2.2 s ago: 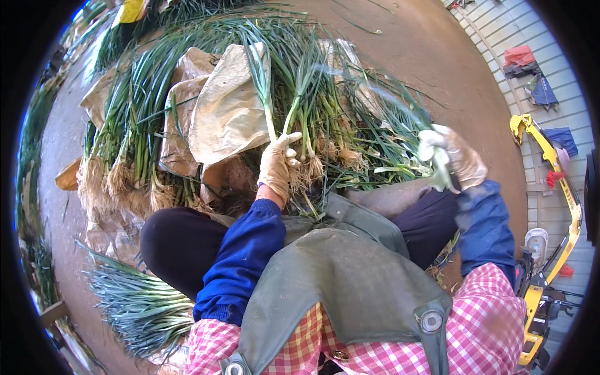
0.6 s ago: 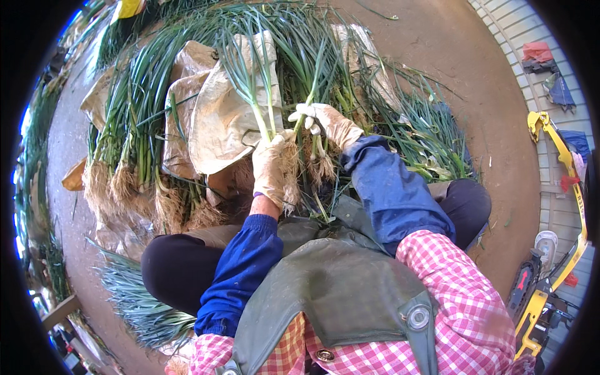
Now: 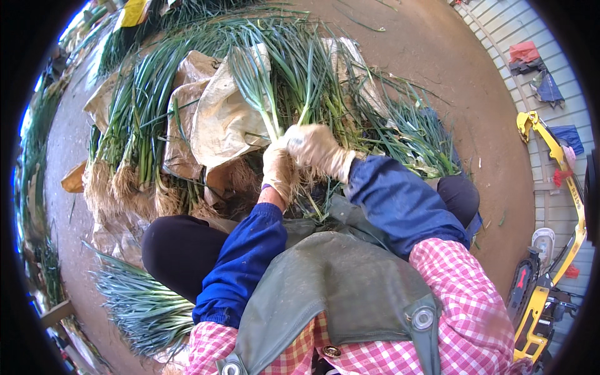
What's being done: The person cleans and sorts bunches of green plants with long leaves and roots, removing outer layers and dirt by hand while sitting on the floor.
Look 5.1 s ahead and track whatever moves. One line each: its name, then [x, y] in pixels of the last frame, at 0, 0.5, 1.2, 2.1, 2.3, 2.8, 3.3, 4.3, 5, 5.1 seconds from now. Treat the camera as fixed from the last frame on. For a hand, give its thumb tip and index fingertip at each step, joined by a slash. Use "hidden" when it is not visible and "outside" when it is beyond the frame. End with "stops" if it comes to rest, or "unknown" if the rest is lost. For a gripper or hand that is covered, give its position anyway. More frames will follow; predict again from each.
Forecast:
bunch of green onions: [279, 117] [269, 118] [258, 118] [239, 103] [244, 114] [256, 116] [280, 113] [258, 119] stops
green onion: hidden hidden hidden hidden [293, 119] [288, 99] [295, 106] [274, 101] [274, 106] [268, 107]
left hand: [256, 142]/[259, 138] [280, 141]/[285, 142] [265, 134]/[279, 135] [262, 105]/[268, 105] [278, 137]/[279, 138] [286, 146]/[291, 141] [301, 142]/[309, 142] [285, 141]/[292, 140] [257, 126]/[281, 128] [260, 126]/[281, 130]
right hand: [254, 149]/[255, 149] [303, 101]/[290, 113] [294, 136]/[300, 142] [446, 157]/[447, 155] [323, 130]/[336, 138] [282, 117]/[287, 120] [292, 88]/[295, 97] [267, 119]/[277, 120] [298, 140]/[303, 143] [275, 141]/[281, 144]

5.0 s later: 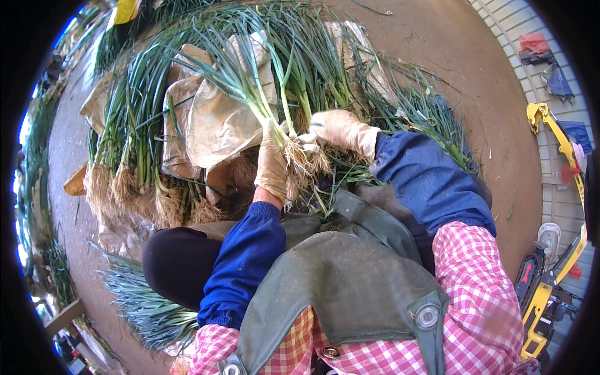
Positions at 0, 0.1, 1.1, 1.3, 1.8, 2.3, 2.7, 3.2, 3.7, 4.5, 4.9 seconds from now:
bunch of green onions: [268, 112] [265, 115] [260, 116] [276, 112] [269, 116] [273, 110] [268, 116] [275, 128] [286, 132] [270, 145] [273, 145]
green onion: [304, 97] [304, 97] [295, 91] [289, 100] [281, 105] [292, 97] [292, 101] [305, 117] [323, 134] [314, 133] [312, 135]
left hand: [267, 120]/[293, 122] [270, 121]/[293, 125] [283, 135]/[294, 137] [298, 135]/[308, 135] [296, 137]/[298, 135] [291, 134]/[300, 131] [283, 144]/[298, 141] [290, 155]/[299, 152] [295, 168]/[312, 169] [286, 175]/[293, 171] [288, 173]/[298, 173]
right hand: [311, 134]/[316, 137] [287, 136]/[293, 138] [300, 112]/[294, 121] [293, 112]/[288, 123] [289, 98]/[293, 105] [318, 94]/[310, 108] [289, 115]/[279, 122] [301, 140]/[292, 141] [308, 141]/[308, 148] [300, 155]/[299, 159] [293, 167]/[292, 171]

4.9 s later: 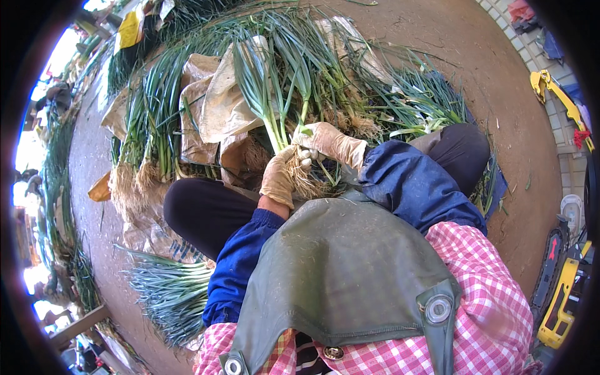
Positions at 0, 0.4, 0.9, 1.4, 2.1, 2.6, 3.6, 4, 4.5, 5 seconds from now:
bunch of green onions: [277, 122] [272, 120] [280, 117] [268, 95] [272, 112] [282, 106] [284, 110] [283, 103] stops
green onion: hidden hidden hidden hidden [316, 92] [330, 83] [337, 96] [376, 53] hidden hidden
left hand: [292, 145]/[301, 144] [296, 145]/[298, 144] [307, 146]/[305, 141] [265, 107]/[281, 103] [301, 150]/[308, 146] [313, 126]/[317, 130] [308, 129]/[314, 131] [311, 123]/[316, 124] [310, 125]/[314, 126] [312, 124]/[317, 129]
right hand: [295, 138]/[295, 143] [292, 119]/[291, 127] [297, 141]/[300, 138] [489, 124]/[490, 125] [317, 118]/[322, 116] [333, 91]/[332, 97] [332, 107]/[336, 107] [391, 63]/[390, 65] [467, 130]/[468, 130] [347, 98]/[353, 95]

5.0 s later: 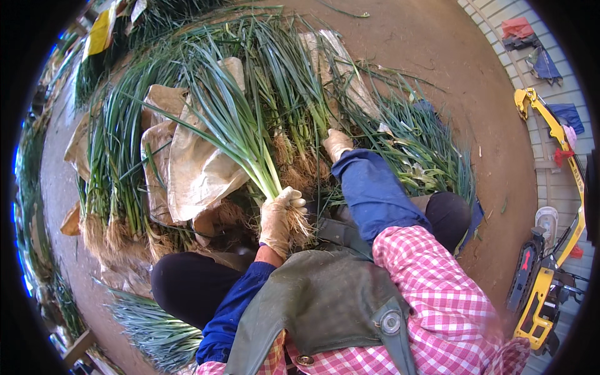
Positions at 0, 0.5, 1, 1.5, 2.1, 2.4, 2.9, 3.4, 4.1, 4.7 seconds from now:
green onion: [321, 122] [304, 127] [294, 146] [294, 162] [295, 156] [298, 145] [297, 147] [296, 162] [295, 153] [296, 151]
left hand: [290, 189]/[296, 195] [283, 190]/[288, 185] [300, 195]/[300, 192] [284, 191]/[286, 190] [290, 193]/[299, 187] [295, 193]/[298, 188] [299, 197]/[299, 194] [289, 193]/[292, 190] [280, 192]/[292, 187] [292, 195]/[302, 194]
right hand: [325, 137]/[332, 132] [301, 136]/[297, 145] [293, 147]/[301, 147] [311, 187]/[306, 190] [296, 142]/[288, 154] [283, 136]/[284, 146] [282, 155]/[290, 154] [301, 190]/[298, 190] [310, 154]/[295, 154] [307, 159]/[289, 164]

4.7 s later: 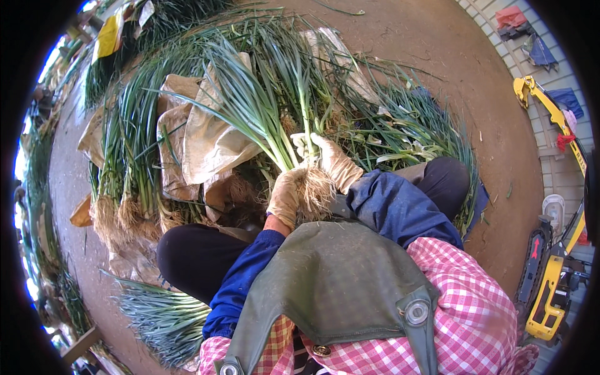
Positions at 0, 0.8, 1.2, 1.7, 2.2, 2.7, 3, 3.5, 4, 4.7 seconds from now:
bunch of green onions: [278, 138] [280, 142] [287, 146] [278, 142] [275, 138] [253, 135] [270, 136] [268, 139] [281, 129] [272, 134]
green onion: [306, 114] [311, 131] hidden hidden hidden hidden hidden hidden hidden hidden
green onion: hidden hidden hidden hidden hidden hidden hidden [324, 102] [335, 84] [310, 112]
left hand: [303, 166]/[312, 166] [302, 158]/[307, 158] [312, 166]/[318, 165] [302, 157]/[306, 151] [303, 155]/[304, 147] [279, 153]/[284, 135] [291, 159]/[301, 155] [305, 163]/[304, 163] [307, 156]/[309, 156] [304, 161]/[305, 157]
right hand: [316, 133]/[300, 138] [313, 159]/[308, 159] [318, 158]/[314, 152] [443, 124]/[441, 132] [382, 158]/[373, 160] [291, 199]/[294, 189] [304, 180]/[308, 173] [328, 119]/[340, 117] [335, 100]/[332, 102] [299, 157]/[302, 155]

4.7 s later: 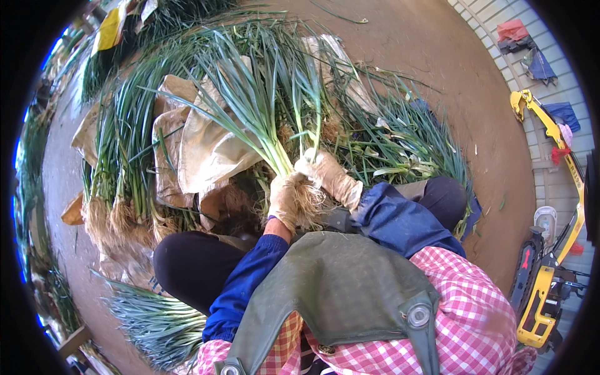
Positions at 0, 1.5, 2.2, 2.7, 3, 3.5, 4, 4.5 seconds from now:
green onion: [310, 122] [288, 140] [299, 135] [293, 140] [290, 139] hidden hidden hidden
green onion: hidden hidden hidden hidden hidden [332, 118] [307, 138] [313, 133]
left hand: [302, 172]/[303, 168] [299, 175]/[302, 171] [304, 167]/[306, 166] [301, 167]/[310, 168] [301, 171]/[306, 172] [294, 182]/[293, 172] [307, 179]/[312, 176] [307, 182]/[304, 183]
right hand: [296, 167]/[300, 165] [297, 149]/[292, 158] [324, 155]/[311, 157] [474, 174]/[480, 170] [318, 149]/[316, 156] [333, 135]/[326, 139] [306, 153]/[297, 157] [307, 133]/[319, 139]

